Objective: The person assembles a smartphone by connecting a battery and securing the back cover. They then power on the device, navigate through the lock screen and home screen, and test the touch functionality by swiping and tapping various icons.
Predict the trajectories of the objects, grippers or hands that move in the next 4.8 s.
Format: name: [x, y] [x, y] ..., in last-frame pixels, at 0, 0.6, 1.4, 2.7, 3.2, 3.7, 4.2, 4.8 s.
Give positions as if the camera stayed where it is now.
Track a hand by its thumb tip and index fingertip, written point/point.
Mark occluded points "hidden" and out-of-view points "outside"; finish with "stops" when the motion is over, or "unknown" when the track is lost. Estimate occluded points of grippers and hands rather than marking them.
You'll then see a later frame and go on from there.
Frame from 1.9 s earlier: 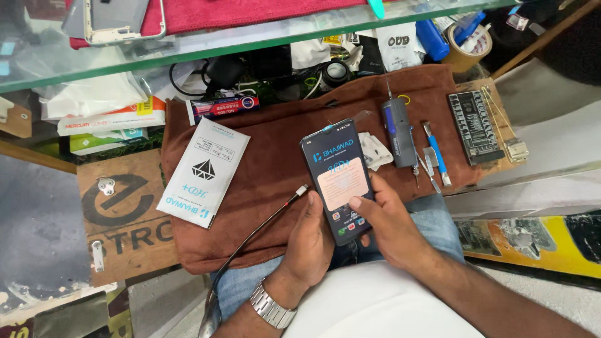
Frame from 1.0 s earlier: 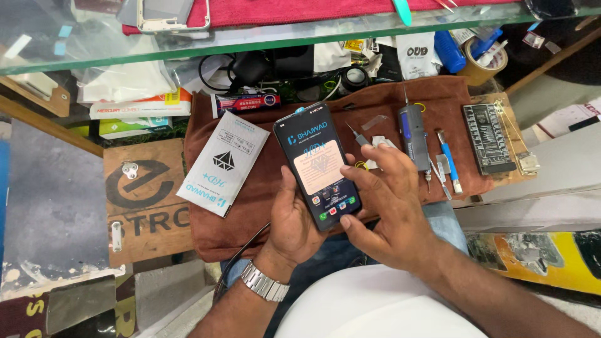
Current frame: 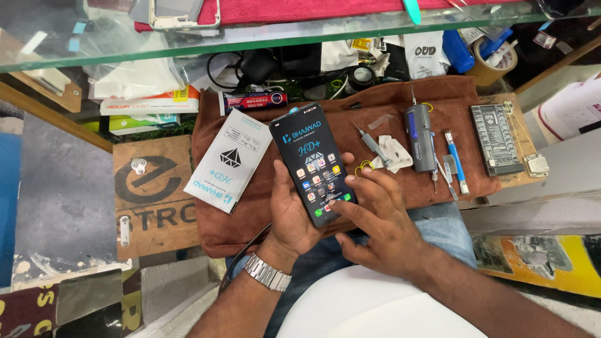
right hand: [340, 239]/[334, 207] [339, 237]/[332, 208] [344, 229]/[336, 199] [360, 218]/[352, 209] [364, 217]/[353, 209] [362, 215]/[352, 204] stops

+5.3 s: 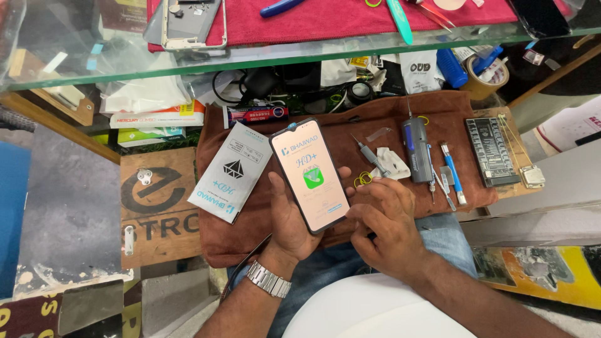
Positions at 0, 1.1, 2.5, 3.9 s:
right hand: [360, 226]/[350, 214] [326, 241]/[319, 198] [333, 239]/[332, 196] [340, 236]/[333, 201]

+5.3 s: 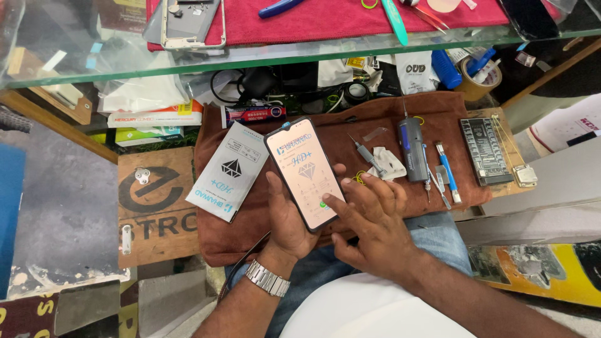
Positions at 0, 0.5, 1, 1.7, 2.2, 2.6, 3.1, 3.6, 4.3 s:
black smartphone: [306, 175] [304, 171] [303, 172] [303, 172] [304, 174] [305, 174] [306, 174] [336, 187] [321, 181]
left hand: [262, 174]/[324, 158] [260, 174]/[318, 153] [259, 173]/[317, 152] [258, 173]/[316, 152] [259, 174]/[317, 153] [260, 175]/[318, 153] [263, 174]/[322, 157] [289, 179]/[357, 179] [272, 178]/[344, 171]
right hand: [335, 235]/[326, 200] [344, 227]/[343, 196] [340, 230]/[335, 200] [344, 230]/[335, 219] [345, 231]/[336, 217] [345, 224]/[347, 218] [350, 227]/[351, 219] [351, 219]/[369, 171] [350, 221]/[355, 185]

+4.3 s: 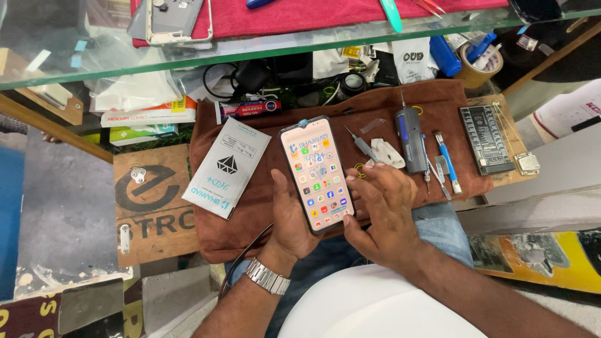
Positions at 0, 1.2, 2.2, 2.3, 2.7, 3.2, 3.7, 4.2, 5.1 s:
black smartphone: [317, 176] [317, 174] [303, 170] [304, 171] [305, 168] [302, 169] [299, 169] [287, 167] [326, 183]
left hand: [267, 174]/[341, 165] [269, 170]/[342, 167] [259, 171]/[322, 154] [262, 171]/[323, 156] [259, 172]/[324, 154] [258, 173]/[323, 151] [256, 172]/[322, 151] [242, 171]/[308, 145] [287, 184]/[340, 172]
right hand: [347, 215]/[351, 179] [349, 222]/[343, 211] [337, 237]/[326, 224] [333, 236]/[320, 224] [329, 231]/[314, 220] [329, 232]/[313, 219] [330, 230]/[324, 202] [333, 233]/[323, 206] [328, 201]/[346, 142]

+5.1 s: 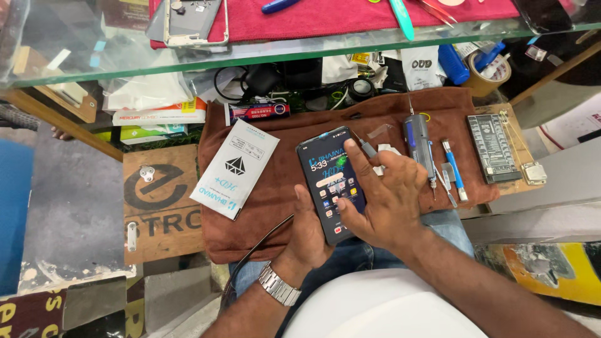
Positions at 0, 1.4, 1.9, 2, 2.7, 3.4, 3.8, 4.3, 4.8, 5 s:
black smartphone: [333, 185] [294, 168] [304, 180] [286, 177] [289, 168] [337, 185] stops
yellow rubber bands: [364, 176] [364, 176] [364, 176] [364, 176] [378, 161] hidden hidden hidden hidden [386, 164]
left hand: [295, 185]/[347, 174] [266, 171]/[314, 150] [309, 179]/[320, 166] [292, 175]/[301, 163] [285, 170]/[302, 157] [314, 210]/[289, 163] [342, 215]/[334, 158] [334, 215]/[323, 167] [340, 214]/[323, 158] [330, 221]/[314, 160]
right hand: [335, 203]/[354, 145] [348, 216]/[355, 190] [374, 159]/[386, 148] [383, 156]/[394, 137] [371, 179]/[374, 150] [360, 176]/[349, 165] [358, 179]/[351, 167] [367, 170]/[359, 174] [377, 165]/[369, 158] [387, 192]/[380, 192]

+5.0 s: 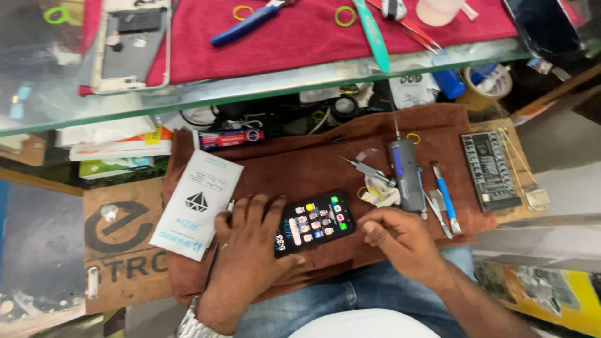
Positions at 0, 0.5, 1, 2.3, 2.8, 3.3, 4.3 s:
black smartphone: [305, 223] [304, 226] [304, 222] [295, 237] [287, 241] [286, 241] [296, 232]
left hand: [302, 261]/[283, 194] [291, 260]/[282, 206] [288, 259]/[276, 206] [275, 259]/[267, 227] [276, 262]/[269, 229] [276, 261]/[270, 228] [278, 271]/[263, 205]
right hand: [367, 227]/[360, 225] [363, 233]/[363, 231] [352, 240]/[352, 216] [308, 229]/[299, 214] [309, 227]/[290, 217] [306, 236]/[291, 222] [317, 261]/[307, 208]

